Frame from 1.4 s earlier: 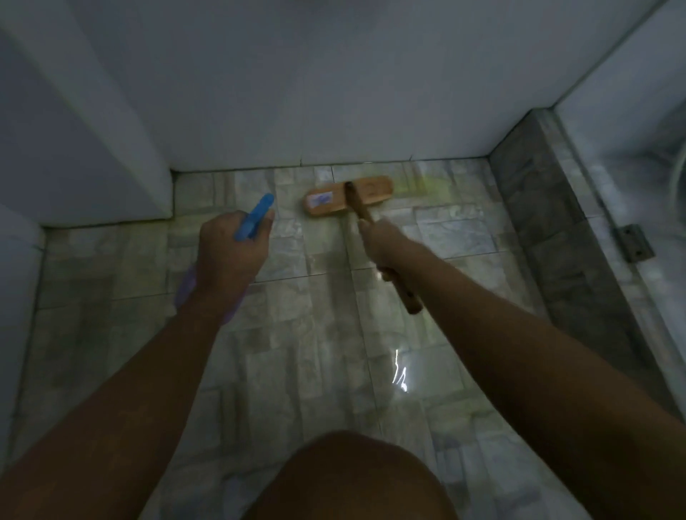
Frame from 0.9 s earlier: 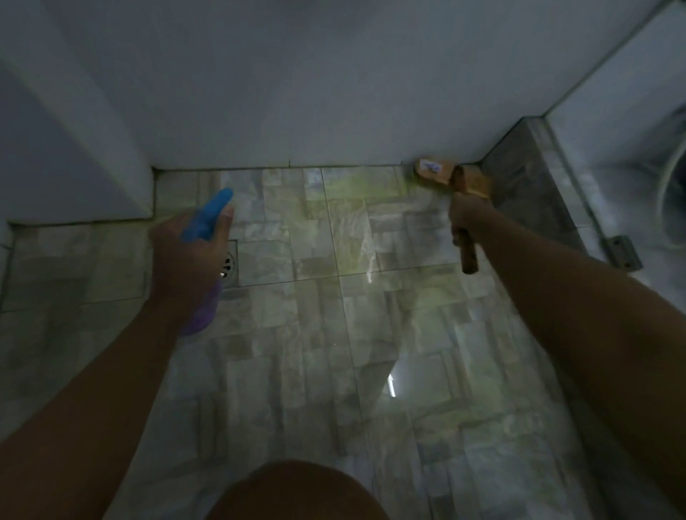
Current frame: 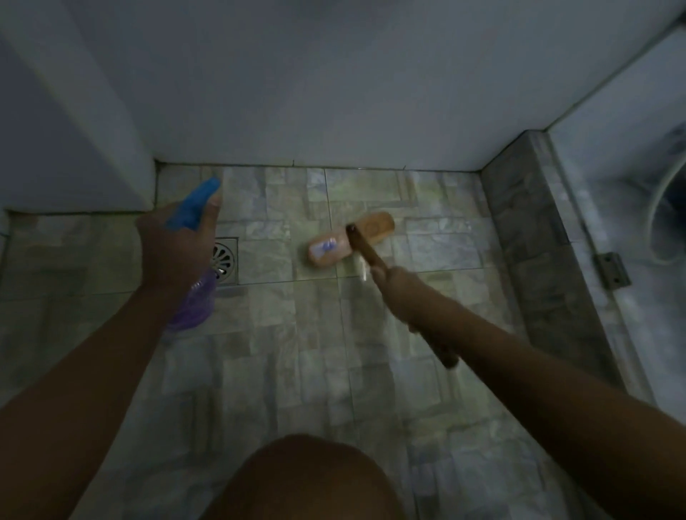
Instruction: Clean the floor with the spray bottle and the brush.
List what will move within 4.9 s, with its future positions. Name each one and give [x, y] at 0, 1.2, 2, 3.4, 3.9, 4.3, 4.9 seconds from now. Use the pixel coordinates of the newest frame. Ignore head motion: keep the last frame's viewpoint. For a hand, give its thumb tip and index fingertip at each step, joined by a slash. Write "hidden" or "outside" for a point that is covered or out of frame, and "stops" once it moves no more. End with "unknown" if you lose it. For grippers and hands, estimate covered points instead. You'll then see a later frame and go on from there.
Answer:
purple spray bottle with blue nozzle: [189, 212] [192, 214] [191, 219] [234, 288] [229, 278] [186, 262] [398, 314]
wooden scrub brush: [361, 246] [431, 185] [317, 234] [355, 229] [336, 286] [311, 232] [481, 422]
left hand: [214, 193]/[217, 183] [218, 196]/[219, 185] [216, 202]/[214, 204] [258, 282]/[227, 305] [253, 272]/[221, 300] [213, 257]/[201, 268] [426, 325]/[406, 325]
right hand: [375, 268]/[380, 289] [430, 213]/[429, 226] [326, 257]/[332, 281] [357, 245]/[363, 265] [348, 310]/[359, 331] [318, 252]/[324, 270] [490, 449]/[477, 479]

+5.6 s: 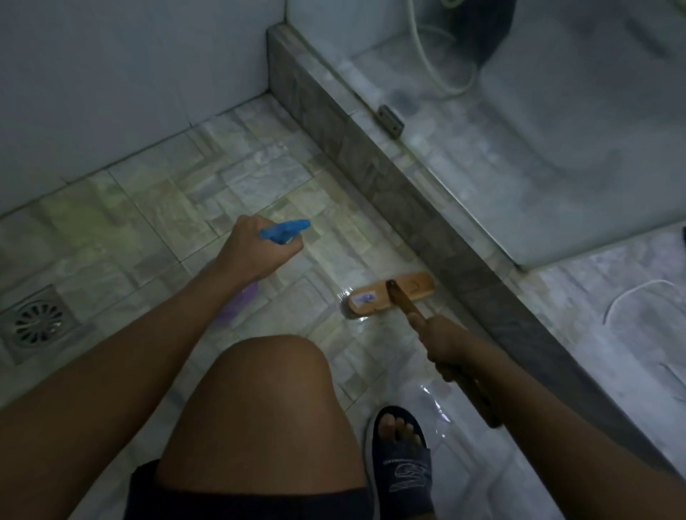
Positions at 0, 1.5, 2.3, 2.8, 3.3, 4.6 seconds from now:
purple spray bottle with blue nozzle: [279, 233] [151, 209] [131, 209] [132, 205] [120, 235] [26, 281]
wooden scrub brush: [402, 300] [295, 177] [245, 120] [272, 141] [306, 208] [239, 219]
left hand: [295, 236]/[279, 251] [165, 195]/[163, 220] [146, 194]/[146, 217] [144, 191]/[145, 217] [141, 223]/[134, 246] [66, 273]/[46, 305]
right hand: [408, 313]/[418, 343] [307, 190]/[313, 207] [251, 129]/[265, 155] [289, 150]/[299, 165] [317, 215]/[340, 236] [248, 227]/[264, 251]

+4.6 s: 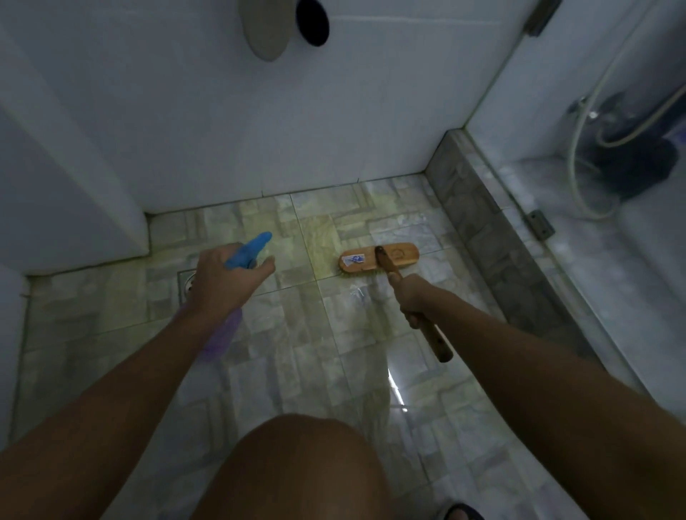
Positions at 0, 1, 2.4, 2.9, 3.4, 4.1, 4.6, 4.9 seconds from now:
purple spray bottle with blue nozzle: [244, 255] [195, 266] outside outside outside outside outside outside
wooden scrub brush: [387, 264] [324, 224] [75, 502] outside outside outside outside [74, 449]
left hand: [268, 259]/[247, 277] [209, 257]/[206, 277] outside outside outside outside outside outside
right hand: [392, 272]/[397, 298] [328, 235]/[333, 258] [101, 501]/[154, 481] outside outside outside outside [95, 447]/[146, 431]

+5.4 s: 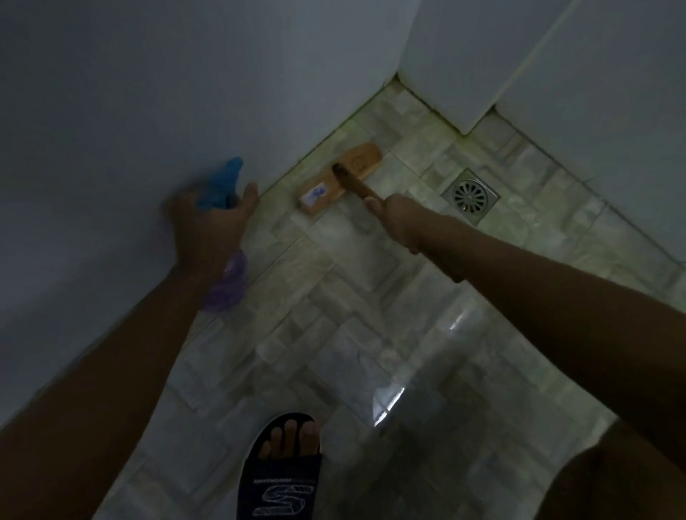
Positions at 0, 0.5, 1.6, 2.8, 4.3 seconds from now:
purple spray bottle with blue nozzle: [219, 190] [223, 198] [348, 257] [456, 233] [430, 162]
wooden scrub brush: [352, 183] [373, 235] [451, 310] [529, 320] [596, 199]
left hand: [252, 182]/[239, 205] [251, 196]/[240, 213] [374, 265]/[350, 274] [472, 245]/[439, 249] [455, 161]/[441, 167]
right hand: [366, 196]/[383, 220] [387, 253]/[396, 281] [434, 329]/[411, 355] [517, 339]/[491, 362] [585, 212]/[566, 226]

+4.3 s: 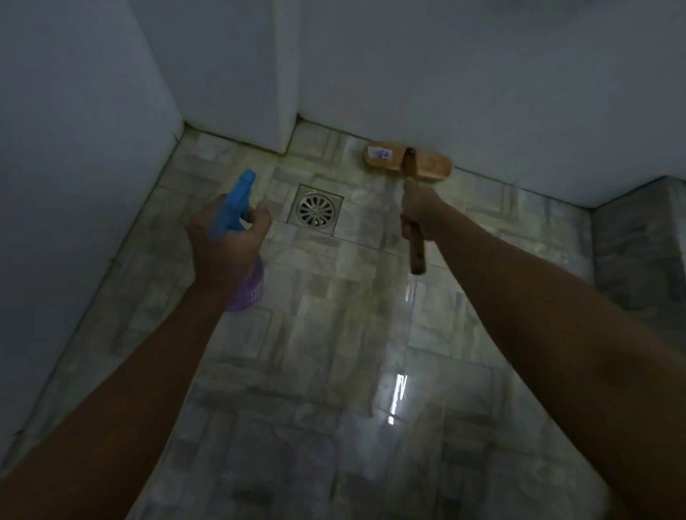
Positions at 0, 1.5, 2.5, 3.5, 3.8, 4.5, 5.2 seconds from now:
purple spray bottle with blue nozzle: [230, 211] [81, 239] [82, 230] [89, 228] [190, 237] [290, 236] [296, 236]
wooden scrub brush: [411, 169] [314, 151] [275, 176] [323, 193] [351, 223] [410, 254] [428, 244]
left hand: [254, 200]/[246, 210] [111, 222]/[110, 240] [115, 216]/[112, 237] [124, 220]/[119, 243] [221, 237]/[201, 261] [320, 236]/[301, 252] [324, 240]/[307, 256]
right hand: [409, 183]/[401, 203] [322, 168]/[333, 193] [292, 176]/[328, 199] [327, 206]/[339, 237] [356, 235]/[368, 267] [412, 272]/[399, 302] [428, 258]/[410, 289]

